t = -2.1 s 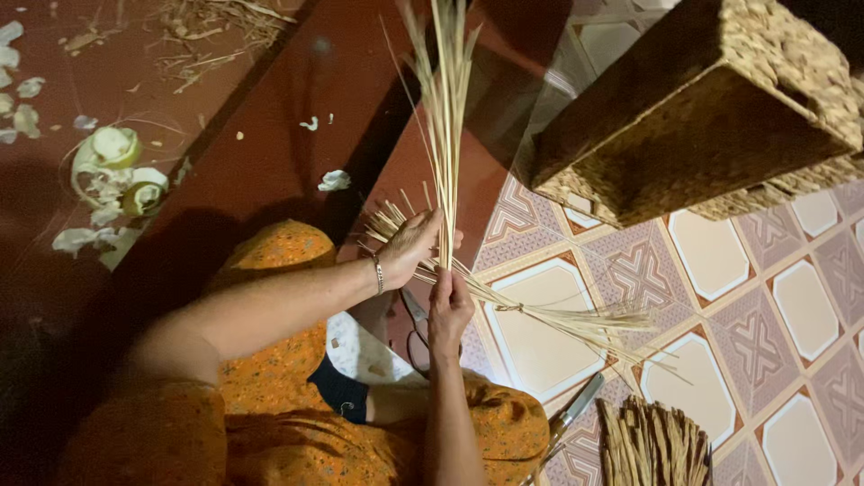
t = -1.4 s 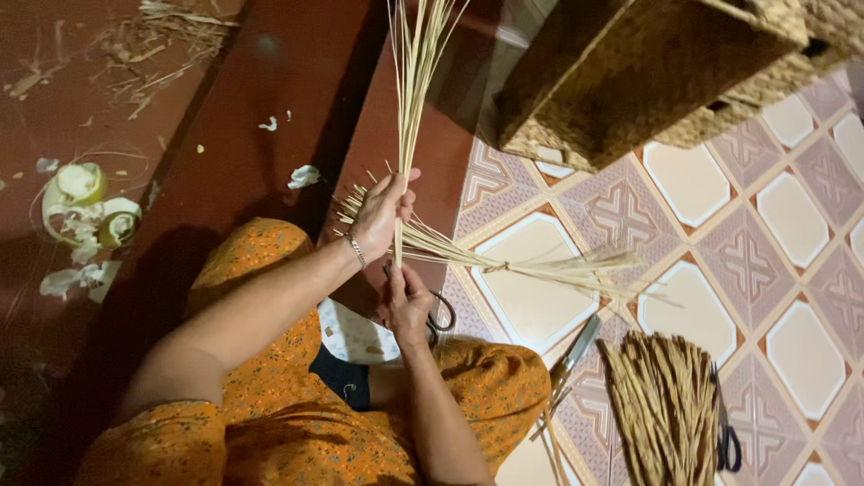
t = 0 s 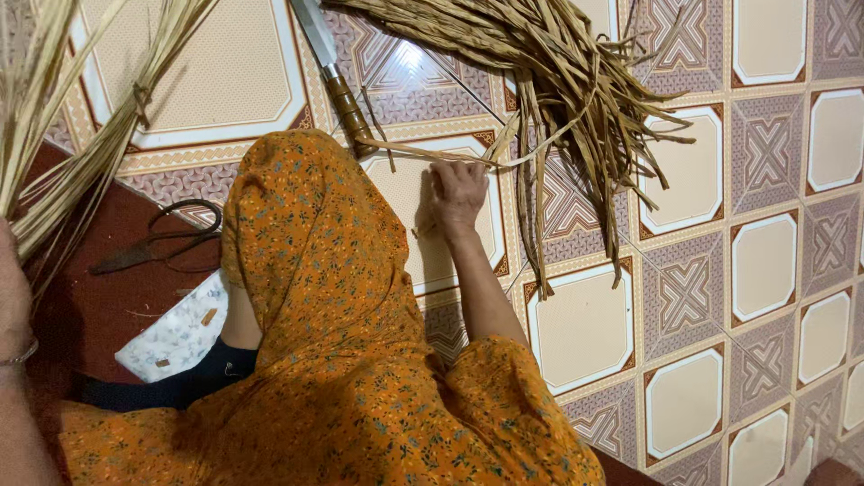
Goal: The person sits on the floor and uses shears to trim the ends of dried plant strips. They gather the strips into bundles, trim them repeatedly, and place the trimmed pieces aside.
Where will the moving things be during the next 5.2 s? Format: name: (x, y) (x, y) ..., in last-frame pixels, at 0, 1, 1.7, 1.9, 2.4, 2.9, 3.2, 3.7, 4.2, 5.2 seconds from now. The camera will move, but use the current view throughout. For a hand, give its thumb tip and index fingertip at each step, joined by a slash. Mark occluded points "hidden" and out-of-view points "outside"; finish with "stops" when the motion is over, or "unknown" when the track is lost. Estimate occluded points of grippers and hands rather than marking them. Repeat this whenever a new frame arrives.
bundle of thin pale strips: (13, 175) (86, 152) (61, 113) (4, 110) outside outside outside outside outside outside
iron shears with large loop handles: (162, 243) (162, 243) (162, 243) (172, 218) (165, 226) (178, 155) (180, 156) (158, 220) (157, 230) (157, 230)
single long dried strip: (466, 159) (376, 148) (292, 46) (269, 50) (245, 23) (230, 26) (232, 23) (291, 17) stops
left hand: (7, 227)/(23, 220) (67, 177)/(88, 174) (57, 113)/(102, 145) outside/(54, 150) outside/(15, 130) outside outside outside outside outside/(5, 143)
right hand: (432, 168)/(434, 165) (355, 147)/(351, 140) (206, 206)/(203, 198) (211, 220)/(183, 205) (199, 226)/(186, 196) (189, 117)/(159, 133) (178, 120)/(169, 141) (183, 230)/(173, 196) (108, 143)/(109, 134) (26, 116)/(8, 108)

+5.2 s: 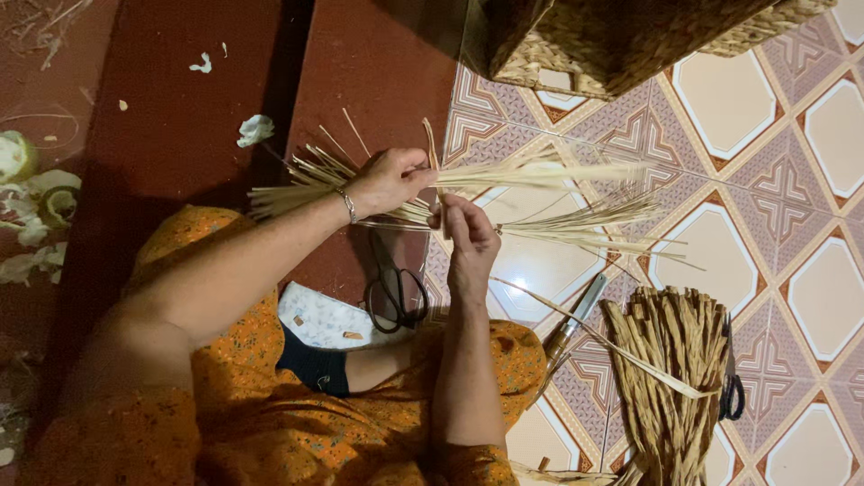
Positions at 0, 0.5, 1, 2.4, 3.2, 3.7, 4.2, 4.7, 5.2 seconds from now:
bundle of thin pale strips: (439, 178) (430, 206) (426, 204) (428, 180) (433, 186) (439, 189) (432, 195) (446, 220) (468, 238)
left hand: (435, 176)/(414, 184) (427, 202)/(432, 198) (424, 203)/(440, 189) (428, 182)/(436, 176) (461, 193)/(455, 182) (452, 172)/(443, 175) (429, 162)/(417, 166) (410, 214)/(412, 207) (403, 217)/(402, 214)
right hand: (452, 209)/(449, 196) (436, 206)/(431, 196) (440, 202)/(442, 191) (445, 177)/(441, 180) (468, 176)/(455, 181) (467, 179)/(466, 197) (461, 202)/(460, 223) (424, 223)/(420, 224) (423, 215)/(414, 219)

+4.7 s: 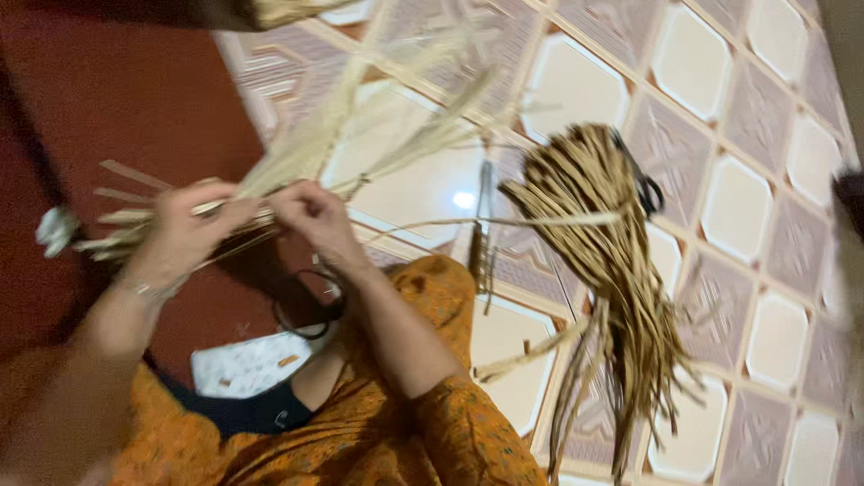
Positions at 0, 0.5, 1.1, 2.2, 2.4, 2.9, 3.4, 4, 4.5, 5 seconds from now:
bundle of thin pale strips: (250, 196) (232, 198) (255, 197) (235, 139) (207, 133) (251, 112) stops
tied bundle of thin pale strips: (358, 182) (358, 182) (358, 182) (249, 138) (228, 132) (256, 119) stops
large bundle of brown dried strips: (610, 263) (610, 263) (610, 263) (610, 263) (610, 263) (610, 263) (611, 285) (576, 282) (567, 268) (580, 265)
single long dried strip: (493, 221) (493, 221) (493, 221) (493, 221) (493, 221) (558, 318) hidden hidden hidden hidden
left hand: (253, 206)/(255, 198) (245, 213)/(243, 211) (264, 206)/(261, 189) (237, 139)/(221, 143) (208, 161)/(189, 100) (233, 192)/(225, 170) (258, 217)/(255, 197) (318, 238)/(318, 221) (431, 240)/(432, 235) (562, 322)/(541, 262)
right hand: (280, 205)/(278, 208) (270, 199)/(268, 207) (291, 191)/(293, 198) (471, 190)/(468, 189) (501, 221)/(508, 209) (561, 299)/(556, 280) (584, 299)/(659, 273) (535, 305)/(595, 265) (559, 280)/(579, 272) (581, 235)/(572, 229)

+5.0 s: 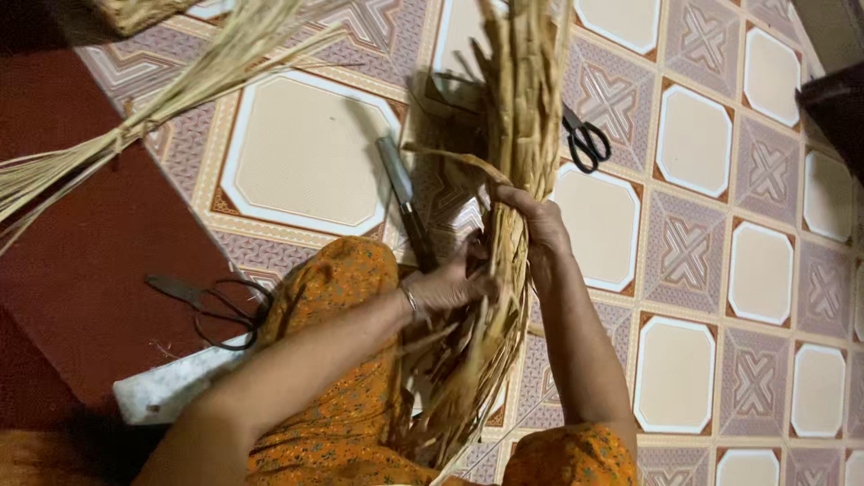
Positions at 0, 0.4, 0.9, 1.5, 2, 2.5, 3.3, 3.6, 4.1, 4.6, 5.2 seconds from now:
large bundle of brown dried strips: (510, 223) (514, 115) (178, 188) (126, 215) (136, 223) (108, 188) (93, 187) stops
iron shears with large loop handles: (213, 305) (213, 305) (213, 305) (213, 305) (213, 305) (227, 295) (316, 280) (377, 204) (319, 226) (286, 241) (291, 264)
left hand: (488, 285)/(480, 228) (518, 141)/outside (137, 229)/(178, 142) (52, 261)/(99, 189) (207, 308)/(209, 292) (92, 270)/(134, 244) (229, 233)/(242, 233) (257, 233)/(267, 217) (286, 196)/(287, 206) (281, 211)/(286, 207) (289, 223)/(294, 233)
right hand: (504, 191)/(500, 187) outside (255, 119)/(228, 121) (65, 384)/(109, 315) (145, 429)/(138, 398) (250, 311)/(257, 293) (319, 269)/(320, 248) (386, 197)/(373, 188) (327, 235)/(320, 206) (287, 259)/(296, 220) (287, 271)/(301, 235)

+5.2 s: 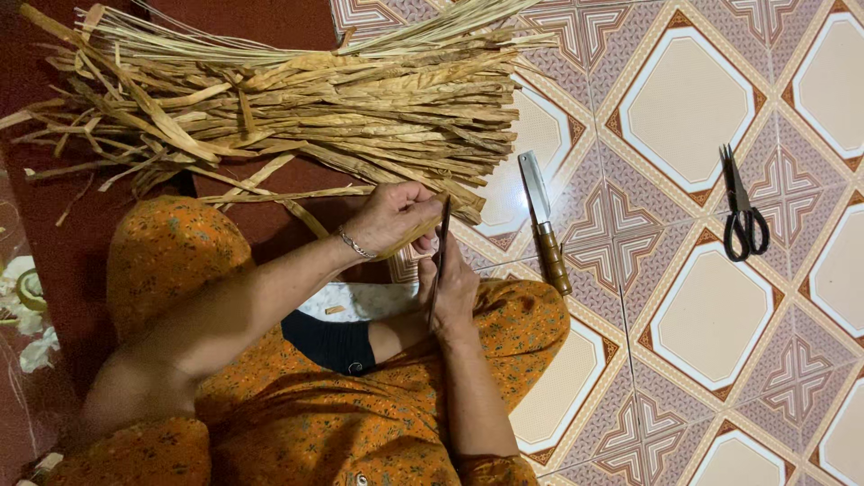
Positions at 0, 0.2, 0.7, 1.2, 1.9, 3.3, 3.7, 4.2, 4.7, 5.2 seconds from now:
iron shears with large loop handles: (440, 254) (440, 255) (480, 272) (510, 268) (458, 254) (520, 265) (537, 265) (455, 248) stops
left hand: (438, 206)/(435, 216) (439, 211)/(436, 224) (424, 196)/(415, 181) (443, 196)/(443, 193) (448, 206)/(446, 208) (437, 202)/(431, 202) (462, 211)/(470, 201) (442, 207)/(438, 190) (441, 207)/(432, 198) (443, 212)/(436, 209)
right hand: (424, 254)/(442, 222) (426, 255)/(444, 225) (496, 265)/(473, 242) (526, 259)/(512, 230) (448, 254)/(459, 216) (516, 253)/(532, 233) (559, 263)/(547, 230) (447, 246)/(454, 211) (444, 247)/(444, 220) (437, 254)/(451, 213)

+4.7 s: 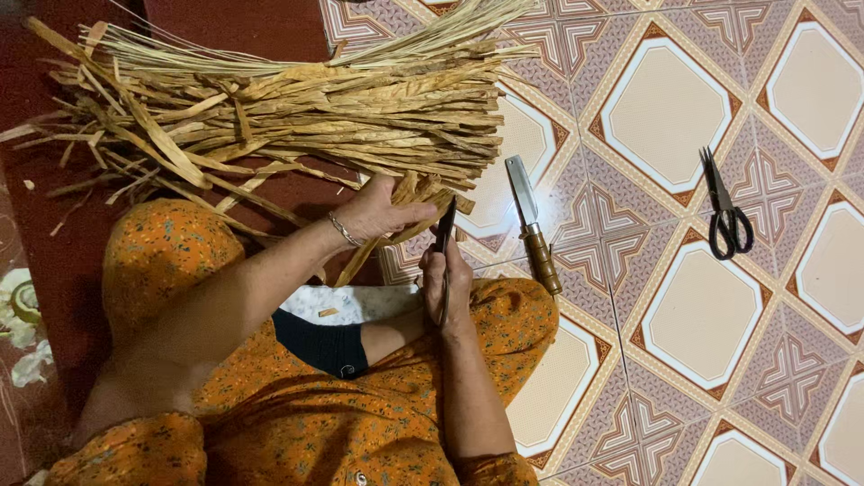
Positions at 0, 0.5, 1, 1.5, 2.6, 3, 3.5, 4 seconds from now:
iron shears with large loop handles: (444, 250) (441, 253) (444, 251) (446, 251) (440, 252) (509, 266) (507, 255) (579, 269)
left hand: (432, 211)/(424, 204) (434, 217)/(428, 214) (438, 217)/(431, 221) (437, 228)/(431, 225) (432, 232)/(415, 234) (391, 164)/(389, 179) (430, 199)/(443, 193) (417, 239)/(435, 243)
right hand: (436, 250)/(436, 224) (429, 255)/(442, 218) (431, 252)/(438, 226) (442, 253)/(432, 244) (445, 252)/(436, 233) (541, 258)/(509, 235) (514, 228)/(524, 217) (576, 269)/(587, 249)

